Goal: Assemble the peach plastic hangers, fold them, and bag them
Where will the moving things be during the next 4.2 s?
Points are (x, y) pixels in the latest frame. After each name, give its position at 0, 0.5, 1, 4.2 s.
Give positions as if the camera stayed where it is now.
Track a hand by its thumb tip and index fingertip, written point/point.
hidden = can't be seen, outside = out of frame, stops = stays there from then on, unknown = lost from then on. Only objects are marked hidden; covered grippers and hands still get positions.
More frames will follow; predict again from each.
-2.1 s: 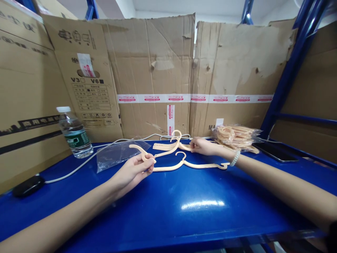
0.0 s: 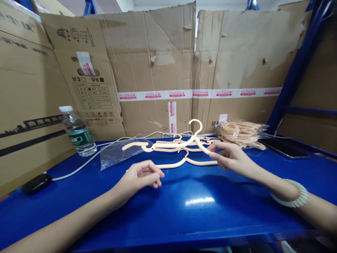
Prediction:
peach plastic hanger: (194, 138) (189, 160) stops
peach hanger end piece: (138, 145) (140, 167) (139, 168) (137, 171)
left hand: (163, 175)/(160, 177) (164, 191)/(172, 189) (165, 191)/(172, 174) (165, 212)/(183, 209)
right hand: (209, 155)/(209, 156) (207, 170)/(208, 171) (207, 166)/(206, 167) (212, 135)/(209, 136)

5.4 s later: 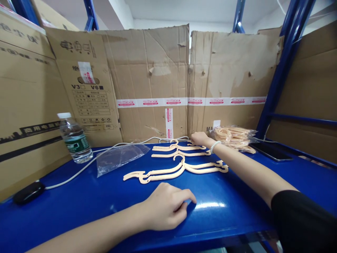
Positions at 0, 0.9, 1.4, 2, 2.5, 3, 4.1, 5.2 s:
peach plastic hanger: (177, 151) (177, 151) (177, 151) (178, 153) (184, 138) (193, 154) (191, 157) (188, 162)
peach hanger end piece: (194, 142) (183, 167) (170, 165) (151, 154) (136, 147) (136, 162) stops
left hand: (183, 205)/(197, 206) (186, 174)/(182, 169) (183, 168)/(180, 174) (161, 154)/(157, 157) (155, 147)/(150, 150) (151, 168)/(146, 169) (151, 170)/(147, 172) (153, 170)/(152, 171)
right hand: (191, 143)/(193, 140) (183, 167)/(186, 166) (183, 173)/(182, 170) (195, 156)/(195, 159) (201, 148)/(202, 146) (204, 161)/(203, 158) (205, 161)/(205, 162) (205, 165)/(204, 164)

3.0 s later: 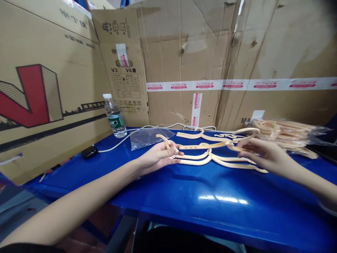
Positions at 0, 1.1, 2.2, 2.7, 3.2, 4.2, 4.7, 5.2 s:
peach plastic hanger: (227, 143) (225, 146) (220, 151) (215, 142) (219, 134) (215, 161) (215, 160) (214, 158)
peach hanger end piece: (166, 141) (169, 142) (167, 141) (160, 140) (166, 138) (175, 162) (175, 163) (174, 156)
left hand: (180, 149)/(174, 150) (180, 151)/(175, 152) (182, 152)/(179, 153) (178, 148)/(168, 148) (157, 130)/(156, 130) (172, 165)/(169, 163) (173, 165)/(169, 166) (173, 159)/(166, 161)
right hand: (239, 153)/(238, 150) (241, 153)/(240, 154) (240, 157)/(239, 156) (237, 162)/(232, 160) (243, 156)/(237, 152) (242, 173)/(241, 173) (241, 173)/(247, 172) (243, 168)/(247, 167)

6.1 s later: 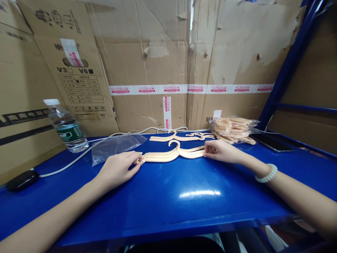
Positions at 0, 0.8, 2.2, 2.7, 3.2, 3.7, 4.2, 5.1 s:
peach hanger end piece: hidden hidden hidden hidden hidden (184, 131) (164, 148) (160, 156)
left hand: (140, 162)/(141, 162) (143, 167)/(144, 171) (148, 172)/(154, 168) (179, 186)/(181, 191) (180, 185)/(184, 187) (182, 180)/(186, 181) (173, 152)/(167, 158) (175, 157)/(172, 164)
right hand: (204, 155)/(208, 154) (207, 155)/(210, 155) (209, 153)/(206, 150) (199, 130)/(198, 133) (187, 134)/(184, 135) (188, 127)/(188, 126) (178, 160)/(179, 156) (189, 137)/(189, 136)

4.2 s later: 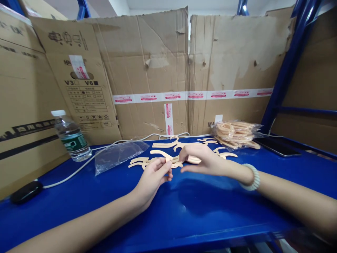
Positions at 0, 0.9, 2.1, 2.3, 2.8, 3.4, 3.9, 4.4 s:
peach plastic hanger: (176, 143) (175, 140) (190, 152) (189, 154) (186, 161) (186, 138) (183, 158) (186, 162)
peach hanger end piece: (167, 156) (163, 164) (137, 159) (139, 159) (137, 160) (134, 152) (145, 173) (139, 170)
left hand: (177, 161)/(170, 166) (179, 165)/(176, 172) (152, 165)/(149, 164) (152, 167)/(147, 167) (151, 170)/(142, 169) (155, 170)/(153, 174) (161, 196)/(169, 193) (161, 195)/(168, 189)
right hand: (182, 168)/(183, 163) (192, 143)/(191, 142) (204, 158)/(207, 159) (205, 158)/(206, 159) (204, 168)/(205, 168) (203, 158)/(203, 157) (205, 166)/(204, 165) (208, 164)/(210, 165)

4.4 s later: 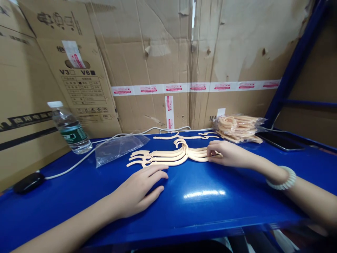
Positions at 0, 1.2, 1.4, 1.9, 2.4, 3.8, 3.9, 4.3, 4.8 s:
peach hanger end piece: (205, 134) (205, 134) (205, 134) (205, 134) (205, 134) (199, 132) (199, 131) (185, 138) (157, 151)
left hand: (161, 187)/(169, 181) (161, 182)/(165, 177) (159, 180)/(163, 160) (161, 184)/(159, 157) (161, 187)/(171, 176) (162, 189)/(173, 180) (161, 189)/(172, 180) (178, 175)/(181, 171) (166, 150)/(164, 158)
right hand: (209, 158)/(211, 159) (221, 156)/(212, 143) (216, 156)/(206, 143) (213, 154)/(205, 146) (213, 154)/(205, 145) (197, 134)/(198, 133) (199, 132)/(198, 132) (194, 140)/(189, 142) (191, 142)/(188, 141)

